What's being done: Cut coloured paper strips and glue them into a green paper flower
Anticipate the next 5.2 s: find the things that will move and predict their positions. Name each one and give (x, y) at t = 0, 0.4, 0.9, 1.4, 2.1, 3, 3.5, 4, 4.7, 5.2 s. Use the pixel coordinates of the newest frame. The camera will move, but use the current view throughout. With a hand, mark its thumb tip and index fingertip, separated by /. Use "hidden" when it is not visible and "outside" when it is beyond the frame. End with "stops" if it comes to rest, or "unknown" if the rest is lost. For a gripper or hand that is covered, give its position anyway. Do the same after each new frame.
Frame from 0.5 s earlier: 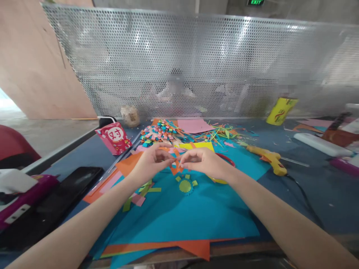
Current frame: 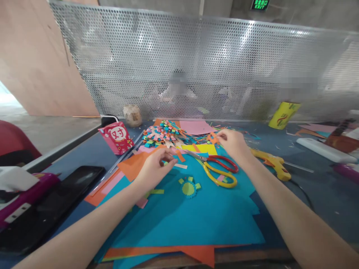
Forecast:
yellow hot glue gun: (274, 161) (274, 161) (274, 161) (274, 161) (274, 161) (271, 159) (274, 152) (210, 148) (209, 145) (207, 148)
small pale pink paper strip: (181, 166) (181, 167) (182, 165) (182, 166) (183, 165) (177, 164) (173, 168) (170, 167) (171, 168) (174, 168)
left hand: (177, 161)/(176, 156) (177, 169)/(180, 166) (180, 169)/(181, 159) (179, 170)/(183, 156) (181, 166)/(180, 156) (178, 164)/(177, 160) (177, 158)/(174, 155) (173, 154)/(171, 153) (176, 161)/(174, 154) (178, 163)/(170, 150)
right hand: (217, 140)/(213, 140) (216, 138)/(214, 139) (185, 165)/(183, 165) (185, 167)/(183, 159) (186, 166)/(183, 159) (256, 156)/(276, 165) (260, 151)/(271, 157) (215, 164)/(225, 153) (214, 162)/(223, 150) (213, 164)/(220, 152)

